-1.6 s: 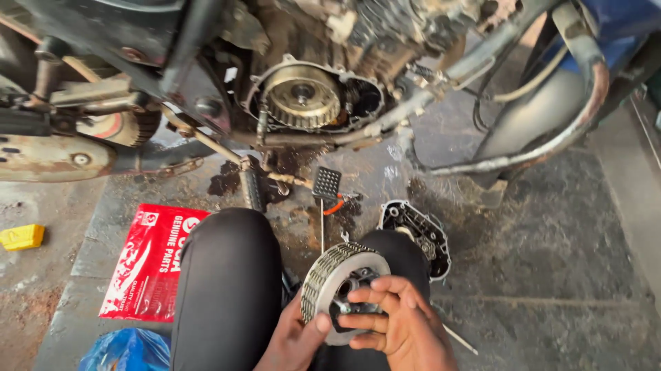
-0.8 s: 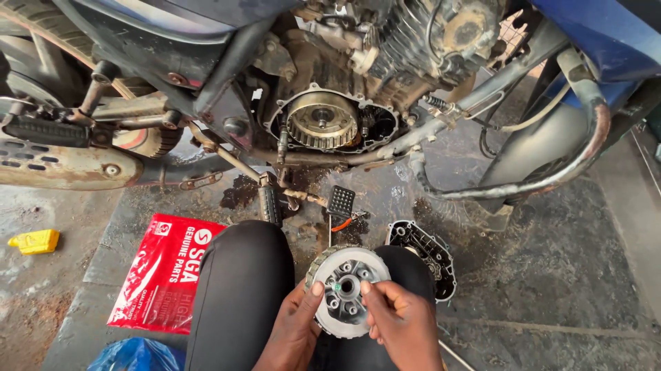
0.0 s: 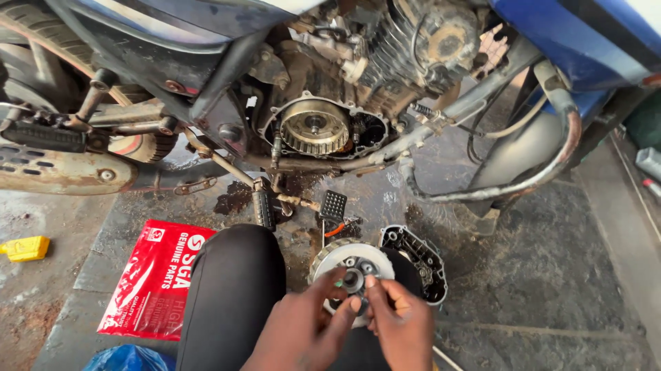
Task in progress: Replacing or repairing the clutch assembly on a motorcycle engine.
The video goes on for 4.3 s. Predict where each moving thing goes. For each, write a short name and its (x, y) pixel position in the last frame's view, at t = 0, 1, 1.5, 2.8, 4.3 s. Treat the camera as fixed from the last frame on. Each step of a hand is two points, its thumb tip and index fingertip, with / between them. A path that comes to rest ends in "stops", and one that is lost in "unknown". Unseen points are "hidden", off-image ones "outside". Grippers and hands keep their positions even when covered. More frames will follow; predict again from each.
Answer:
round metal clutch plate assembly: (351, 280) (312, 146) (317, 142) (317, 142) (321, 146)
left hand: (352, 301)/(338, 275) (308, 146)/(303, 162) (311, 144)/(307, 160) (307, 145)/(307, 158) (302, 146)/(306, 160)
right hand: (371, 282)/(364, 293) (328, 161)/(313, 174) (331, 157)/(318, 171) (326, 156)/(317, 170) (335, 158)/(324, 171)

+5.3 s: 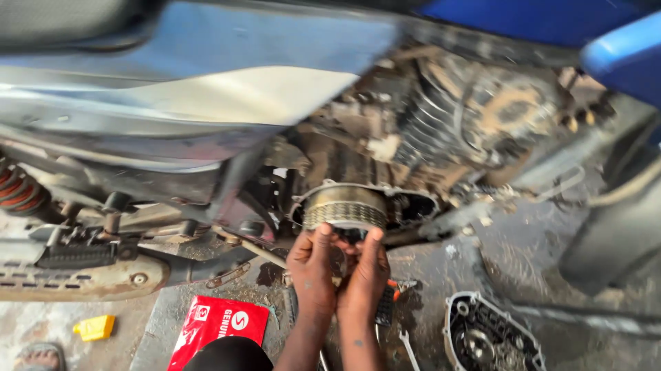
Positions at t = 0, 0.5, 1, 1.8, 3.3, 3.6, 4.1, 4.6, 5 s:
round metal clutch plate assembly: (344, 220) (341, 225) (326, 227) (322, 227) (334, 218) (341, 218) (352, 210) (361, 209) (371, 219)
left hand: (324, 228)/(333, 239) (319, 225)/(325, 244) (301, 225)/(313, 246) (295, 225)/(310, 238) (294, 217)/(318, 233) (308, 218)/(329, 232) (315, 213)/(337, 226) (321, 216)/(342, 224) (328, 223)/(349, 234)
right hand: (377, 235)/(359, 246) (380, 236)/(362, 249) (366, 235)/(347, 247) (364, 232)/(345, 246) (376, 229)/(355, 241) (366, 229)/(352, 243) (370, 233)/(360, 245) (371, 227)/(363, 236) (375, 240)/(373, 241)

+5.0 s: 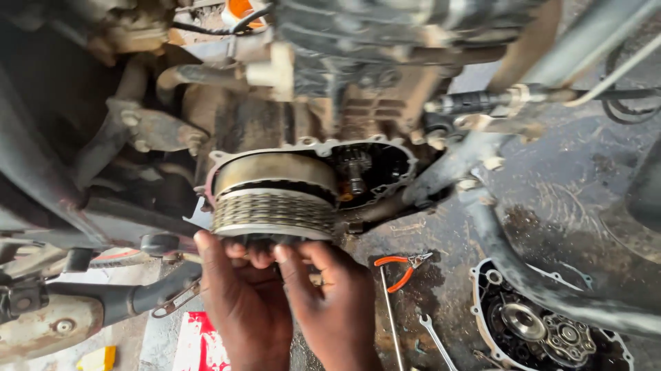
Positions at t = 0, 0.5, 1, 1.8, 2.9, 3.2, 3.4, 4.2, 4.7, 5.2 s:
round metal clutch plate assembly: (275, 218) outside hidden outside outside outside outside outside outside outside
left hand: (197, 244)/(236, 253) outside unknown
right hand: (285, 250)/(288, 248) outside outside outside outside outside outside outside outside outside

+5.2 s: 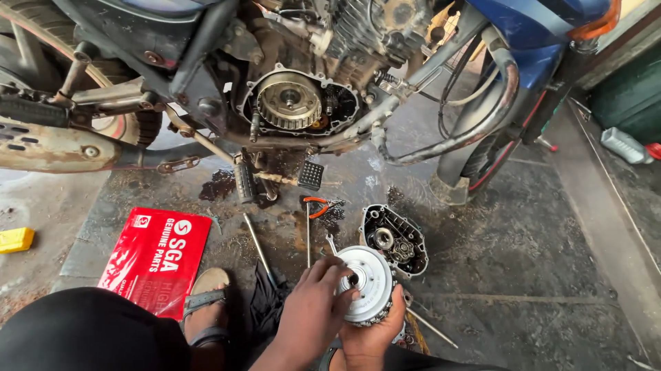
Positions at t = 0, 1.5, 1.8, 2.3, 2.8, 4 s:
round metal clutch plate assembly: (359, 285) (342, 282) (352, 289) (363, 297) (321, 280) (330, 287)
left hand: (354, 295)/(347, 270) (308, 276)/(309, 277) (329, 291)/(334, 267) (339, 307)/(343, 280) (304, 276)/(307, 263) (323, 301)/(333, 304)
right hand: (402, 289)/(373, 262) (380, 272)/(367, 266) (413, 279)/(380, 266) (434, 292)/(394, 285) (342, 279)/(336, 276) (356, 277)/(347, 294)

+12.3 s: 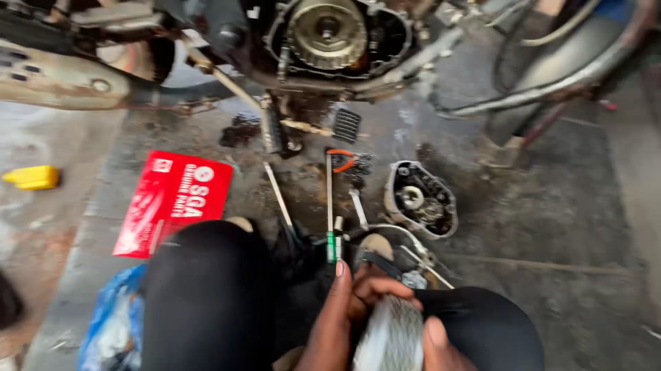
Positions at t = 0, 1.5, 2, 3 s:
round metal clutch plate assembly: (390, 337) (383, 176) (374, 126) (376, 83)
left hand: (343, 264)/(401, 289) (365, 195)/(371, 204) (357, 144)/(358, 144) (368, 88)/(362, 98)
right hand: (451, 335)/(415, 325) (428, 194)/(405, 212) (426, 151)/(396, 163) (416, 111)/(391, 117)

